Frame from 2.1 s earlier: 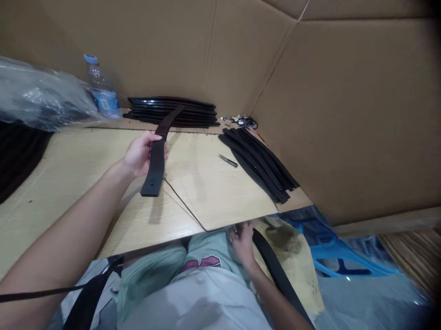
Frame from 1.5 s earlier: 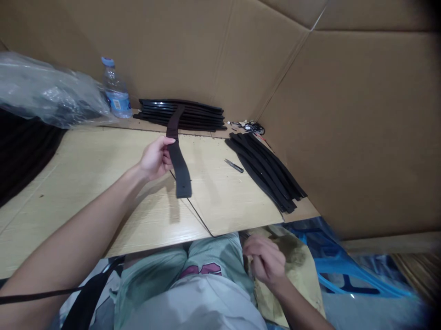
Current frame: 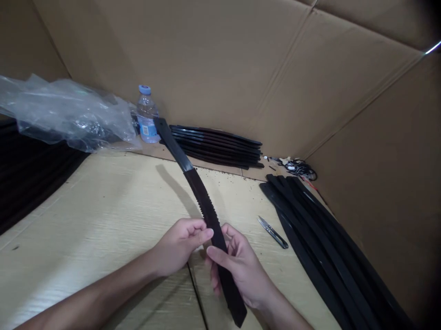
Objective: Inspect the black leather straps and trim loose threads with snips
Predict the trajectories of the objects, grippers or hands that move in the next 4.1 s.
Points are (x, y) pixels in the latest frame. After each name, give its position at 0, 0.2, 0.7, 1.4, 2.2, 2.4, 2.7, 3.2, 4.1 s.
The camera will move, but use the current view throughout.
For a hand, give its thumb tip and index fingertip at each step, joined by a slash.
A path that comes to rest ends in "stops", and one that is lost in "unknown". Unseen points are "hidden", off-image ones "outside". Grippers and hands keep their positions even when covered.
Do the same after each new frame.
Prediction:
curved black strap handle: (209, 213) (212, 216) (210, 225) (212, 212) (214, 219) (214, 217) (215, 219) (215, 222) (218, 227)
thin dark wrapping cord: (197, 295) (196, 294) (197, 298) (196, 300) (196, 306) (197, 307) (198, 304) (199, 310) (203, 315)
left hand: (214, 231)/(214, 245) (213, 228)/(211, 245) (215, 237)/(220, 242) (218, 235)/(226, 235) (221, 236)/(217, 250) (220, 235)/(224, 245) (218, 235)/(220, 238) (221, 238)/(221, 245) (222, 235)/(216, 245)
right hand: (210, 248)/(216, 243) (220, 234)/(227, 240) (209, 250)/(216, 249) (223, 232)/(229, 248) (223, 231)/(226, 240) (224, 229)/(227, 245) (223, 231)/(228, 247) (224, 228)/(227, 245) (226, 228)/(227, 243)

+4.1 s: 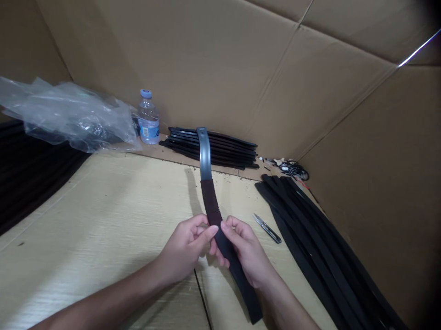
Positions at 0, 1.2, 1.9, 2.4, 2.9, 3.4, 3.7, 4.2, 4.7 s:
thin dark wrapping cord: (203, 298) (204, 297) (204, 297) (202, 294) (204, 293) (204, 296) (204, 295) (203, 290) (201, 289)
left hand: (219, 228)/(214, 238) (220, 233)/(215, 241) (218, 224)/(211, 236) (222, 238)/(215, 234) (222, 234)/(217, 242) (220, 226)/(218, 242) (217, 226)/(212, 241) (212, 220)/(211, 229) (212, 221)/(210, 227)
right hand: (223, 222)/(224, 236) (229, 220)/(214, 247) (228, 217)/(210, 246) (219, 233)/(218, 239) (225, 224)/(218, 249) (224, 221)/(216, 249) (221, 226)/(215, 250) (224, 228)/(213, 249) (225, 230)/(210, 239)

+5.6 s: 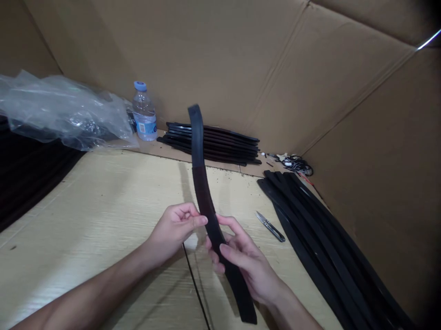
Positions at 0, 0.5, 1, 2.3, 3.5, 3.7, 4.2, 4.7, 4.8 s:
curved black strap handle: (209, 214) (208, 212) (209, 225) (213, 221) (212, 222) (208, 211) (209, 213) (212, 225) (212, 222)
left hand: (208, 219)/(197, 225) (210, 223)/(205, 227) (211, 225)/(205, 230) (211, 226)/(198, 233) (212, 228)/(198, 233) (210, 219)/(195, 227) (213, 227)/(199, 231) stops
right hand: (220, 245)/(215, 220) (210, 255)/(212, 238) (208, 259)/(208, 246) (208, 264)/(218, 243) (215, 245)/(217, 243) (223, 229)/(217, 233) (213, 240)/(217, 235) (208, 254)/(214, 240) (211, 245)/(221, 238)

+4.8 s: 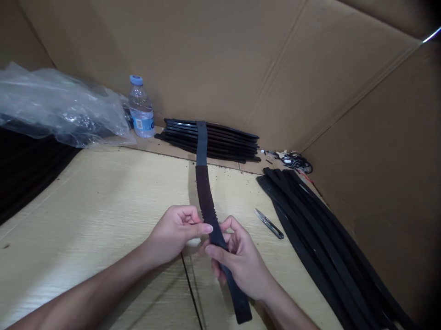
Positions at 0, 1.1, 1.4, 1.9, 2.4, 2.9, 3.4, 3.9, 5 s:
curved black strap handle: (210, 219) (207, 216) (213, 219) (204, 208) (209, 207) (209, 207) (206, 203) (211, 218) (209, 211)
left hand: (213, 226)/(197, 229) (214, 229)/(204, 231) (214, 227)/(201, 234) (216, 229)/(207, 228) (217, 230)/(211, 240) (219, 229)/(208, 242) (214, 221)/(206, 233) (213, 224)/(208, 233) (211, 221)/(202, 231)
right hand: (210, 242)/(220, 235) (210, 243)/(207, 228) (212, 242)/(223, 235) (210, 238)/(212, 216) (213, 238)/(222, 234) (226, 220)/(218, 243) (227, 220)/(223, 236) (215, 242)/(217, 241) (216, 236)/(219, 235)

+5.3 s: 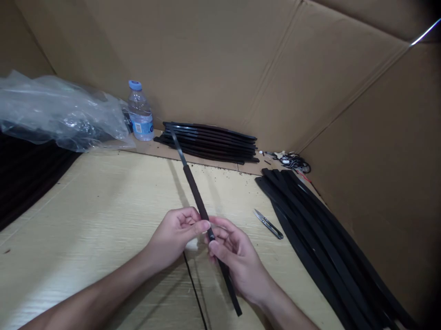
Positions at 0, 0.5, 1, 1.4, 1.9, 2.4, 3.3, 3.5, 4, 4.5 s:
curved black strap handle: (205, 216) (209, 226) (206, 210) (204, 213) (199, 207) (198, 213) (194, 188) (196, 187) (199, 202) (199, 196)
thin dark wrapping cord: (195, 289) (195, 289) (192, 288) (193, 288) (186, 284) (182, 283) (191, 302) (194, 305) stops
left hand: (209, 223)/(202, 230) (208, 225)/(199, 236) (207, 218)/(199, 226) (207, 221)/(198, 229) (195, 208)/(189, 219) (199, 213)/(193, 222) (205, 222)/(199, 223) (203, 216)/(196, 222) (205, 218)/(198, 221) (202, 212)/(195, 221)
right hand: (211, 244)/(210, 224) (206, 255)/(209, 237) (217, 232)/(212, 216) (202, 250)/(204, 229) (212, 219)/(208, 221) (196, 252)/(210, 233) (201, 248)/(205, 233) (213, 230)/(217, 231) (204, 240)/(201, 225) (216, 224)/(217, 230)

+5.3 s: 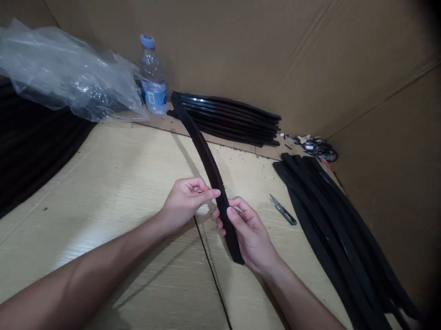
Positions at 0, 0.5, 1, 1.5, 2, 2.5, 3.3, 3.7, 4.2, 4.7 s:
curved black strap handle: (214, 176) (221, 175) (212, 158) (219, 186) (215, 169) (220, 173) (220, 173) (221, 190) (228, 184) (224, 182)
left hand: (220, 193)/(208, 197) (223, 196)/(212, 202) (225, 205)/(215, 203) (227, 208)/(217, 203) (225, 199)/(214, 200) (228, 204)/(222, 208) (226, 199)/(216, 206) (227, 209)/(225, 208) (228, 206)/(223, 214) (220, 192)/(217, 206)
right hand: (230, 209)/(227, 207) (226, 215)/(234, 216) (222, 220)/(224, 212) (220, 222)/(222, 200) (230, 207)/(226, 202) (232, 206)/(235, 213) (242, 199)/(235, 214) (226, 218)/(224, 217) (237, 204)/(236, 219) (238, 199)/(238, 213)

